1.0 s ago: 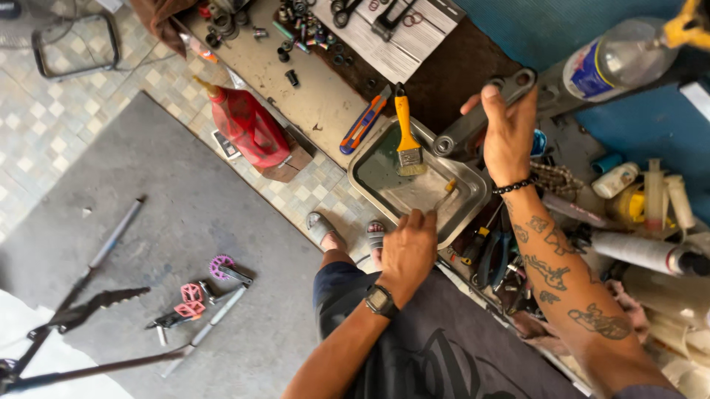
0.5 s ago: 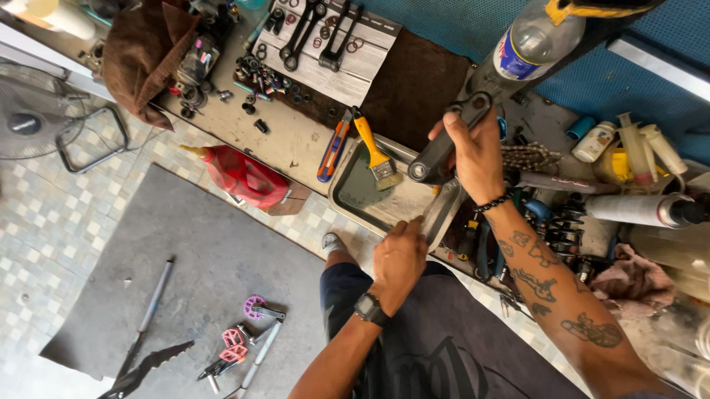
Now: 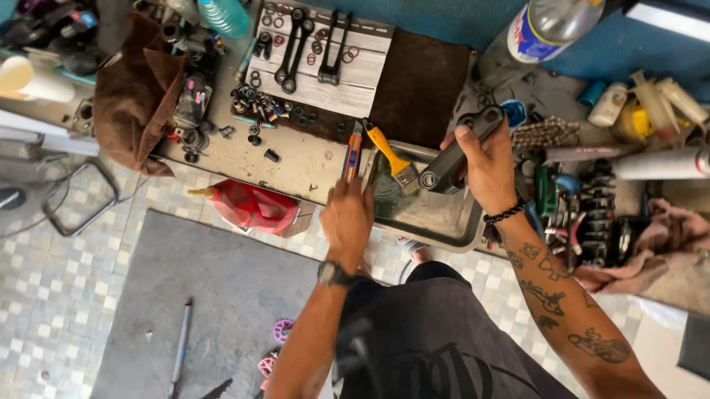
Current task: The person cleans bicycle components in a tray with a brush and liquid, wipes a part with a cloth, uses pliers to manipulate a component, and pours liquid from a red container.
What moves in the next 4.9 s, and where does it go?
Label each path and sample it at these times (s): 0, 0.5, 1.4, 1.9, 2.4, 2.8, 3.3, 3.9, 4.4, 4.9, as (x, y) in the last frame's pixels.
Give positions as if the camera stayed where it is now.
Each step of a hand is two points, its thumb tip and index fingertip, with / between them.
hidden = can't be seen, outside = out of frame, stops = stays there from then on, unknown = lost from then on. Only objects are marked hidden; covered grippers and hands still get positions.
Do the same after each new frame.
black bicycle suspension rocker link: (460, 149) (461, 201) (444, 187) (446, 187) (448, 182) (441, 180) (444, 181) (444, 184) (460, 182) (444, 155)
yellow-handled paintbrush: (389, 156) (401, 170) (384, 223) (376, 216) (385, 224) (372, 209) (378, 216) (381, 216) (369, 210) (385, 211)
left hand: (370, 186)/(361, 185) (401, 145)/(381, 145) (376, 224)/(379, 211) (384, 216)/(384, 199) (398, 211)/(403, 203) (385, 202)/(390, 198) (393, 206)/(400, 202) (396, 209)/(401, 203) (380, 212)/(377, 193) (401, 211)/(400, 196)
right hand: (461, 129)/(471, 123) (453, 205)/(486, 187) (428, 199)/(469, 171) (435, 196)/(478, 174) (427, 197)/(453, 180) (419, 196)/(454, 175) (423, 198)/(451, 180) (424, 198)/(449, 180) (443, 192)/(465, 170) (431, 176)/(454, 160)

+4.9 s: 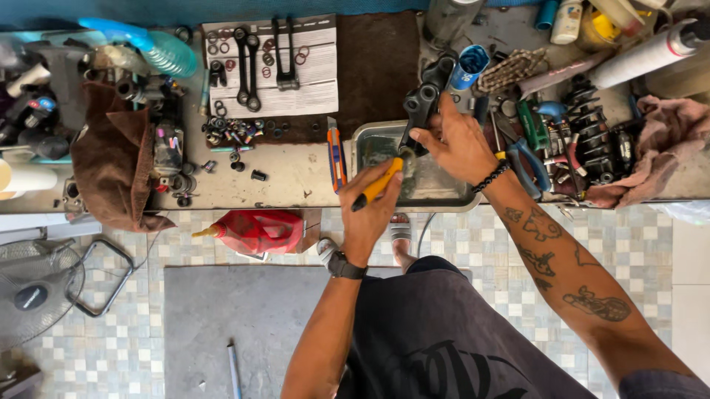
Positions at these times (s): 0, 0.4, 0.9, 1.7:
yellow-handled paintbrush: (383, 181) (386, 191) (382, 185) (403, 192)
left hand: (398, 174)/(392, 160) (393, 182)/(387, 165) (390, 189)/(387, 174) (403, 191)/(416, 169)

